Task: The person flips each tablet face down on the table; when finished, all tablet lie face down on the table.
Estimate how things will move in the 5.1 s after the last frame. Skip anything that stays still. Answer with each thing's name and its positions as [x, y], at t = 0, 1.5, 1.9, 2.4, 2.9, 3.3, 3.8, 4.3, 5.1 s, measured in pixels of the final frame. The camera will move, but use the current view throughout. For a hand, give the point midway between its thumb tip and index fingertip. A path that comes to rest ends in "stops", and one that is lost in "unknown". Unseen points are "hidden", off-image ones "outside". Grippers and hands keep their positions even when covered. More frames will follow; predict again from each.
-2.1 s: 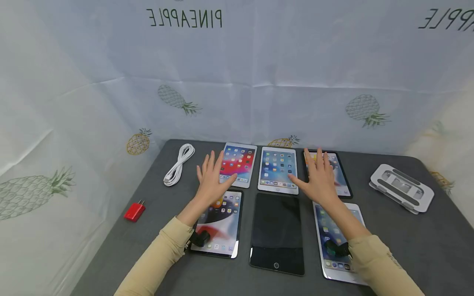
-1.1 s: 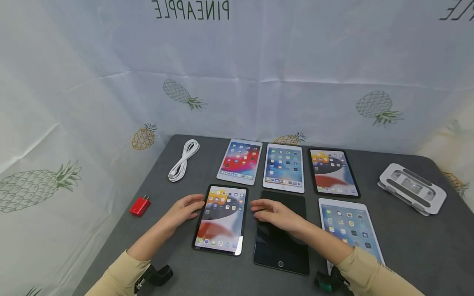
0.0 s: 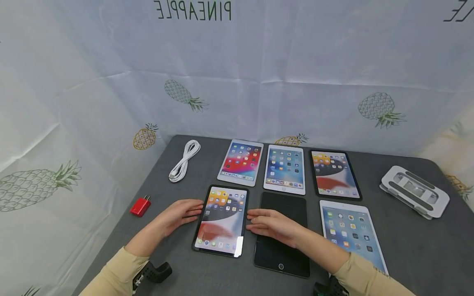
silver tablet with black bezel: [221, 220] [221, 215] [226, 214] [230, 214] [232, 214] [236, 214] [238, 214] [246, 215] [250, 215]
left hand: [200, 205] [207, 196] [218, 196] [227, 195] [229, 194] [233, 225] [239, 247] [253, 250] [264, 252]
right hand: [250, 218] [244, 219] [244, 221] [236, 179] [230, 175] [234, 176] [238, 177] [251, 177] [260, 181]

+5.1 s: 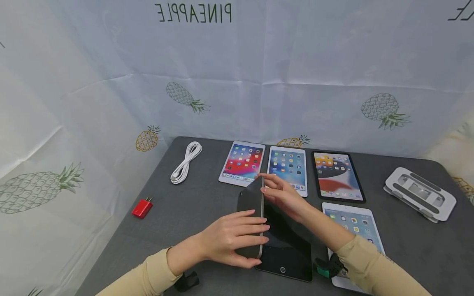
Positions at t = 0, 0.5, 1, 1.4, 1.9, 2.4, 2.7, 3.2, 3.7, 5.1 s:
silver tablet with black bezel: [250, 217] [239, 220] [230, 221] [227, 222] stops
left hand: [264, 255] [256, 259] [247, 259] [242, 259] [241, 260] [241, 259] [244, 257] [258, 234] [266, 216] [260, 219]
right hand: [261, 183] [258, 189] [253, 194] [250, 196] [252, 197] [251, 197] [251, 197] [262, 193] [290, 198] [315, 226]

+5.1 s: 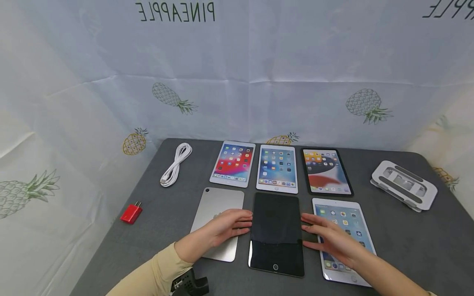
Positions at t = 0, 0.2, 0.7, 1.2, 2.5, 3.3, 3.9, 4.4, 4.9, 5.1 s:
gray tablet with unlit black screen: [276, 233] [276, 233] [270, 230] [265, 228] [272, 227] [281, 227] [283, 227] [292, 228] stops
left hand: [251, 218] [251, 218] [250, 214] [256, 211] [273, 220] [290, 268] [299, 267] [315, 269] [322, 273] [321, 275]
right hand: [305, 222] [305, 222] [294, 223] [279, 223] [266, 182] [276, 183] [281, 183] [296, 185] [306, 188] [307, 192]

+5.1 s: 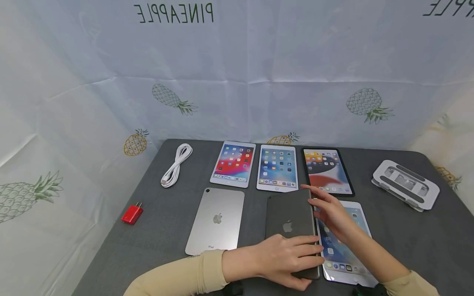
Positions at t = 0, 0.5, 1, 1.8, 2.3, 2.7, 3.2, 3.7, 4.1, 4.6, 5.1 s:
gray tablet with unlit black screen: [291, 231] [280, 233] stops
gold tablet with white bezel: [344, 240] [344, 240] [344, 240] [344, 240] [344, 240] [344, 240] [350, 241] [350, 241] [344, 239] [331, 234] [325, 230]
left hand: [320, 276] [308, 276] [304, 278] [323, 234] [322, 230] [321, 230] [320, 230] [320, 232] [319, 228] [316, 221] [322, 216]
right hand: [307, 192] [300, 201] [298, 204] [345, 206] [375, 225] [377, 231] [376, 229] [376, 229] [368, 229] [347, 226] [332, 225]

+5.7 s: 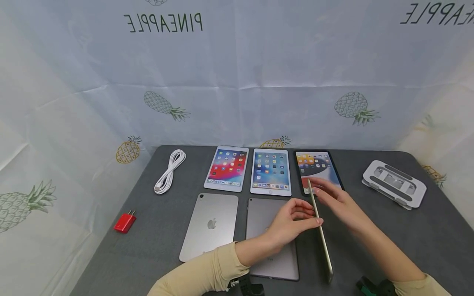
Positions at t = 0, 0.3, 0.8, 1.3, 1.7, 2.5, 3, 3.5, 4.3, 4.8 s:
gold tablet with white bezel: [320, 230] [322, 230] [323, 230] [327, 230] [337, 231] [347, 234] [344, 241] [341, 242] stops
left hand: [318, 216] [319, 215] [333, 242] [345, 259] [350, 265] [341, 266] [335, 272] [333, 274] [309, 186] [304, 181]
right hand: [314, 186] [311, 184] [314, 185] [322, 185] [337, 185] [359, 198] [363, 212] [359, 218] [345, 181] [343, 181]

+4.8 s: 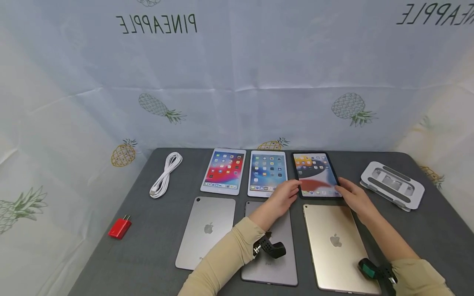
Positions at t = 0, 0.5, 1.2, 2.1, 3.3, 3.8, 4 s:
dark gray tablet with lit screen and black bezel: [316, 175] [316, 175] [307, 170] [309, 166] [318, 168] [326, 169] [328, 170]
left hand: [302, 184] [302, 184] [305, 170] [315, 166] [320, 185] [317, 189] [316, 189]
right hand: [341, 183] [341, 182] [323, 183] [308, 142] [324, 143] [341, 148] [344, 149]

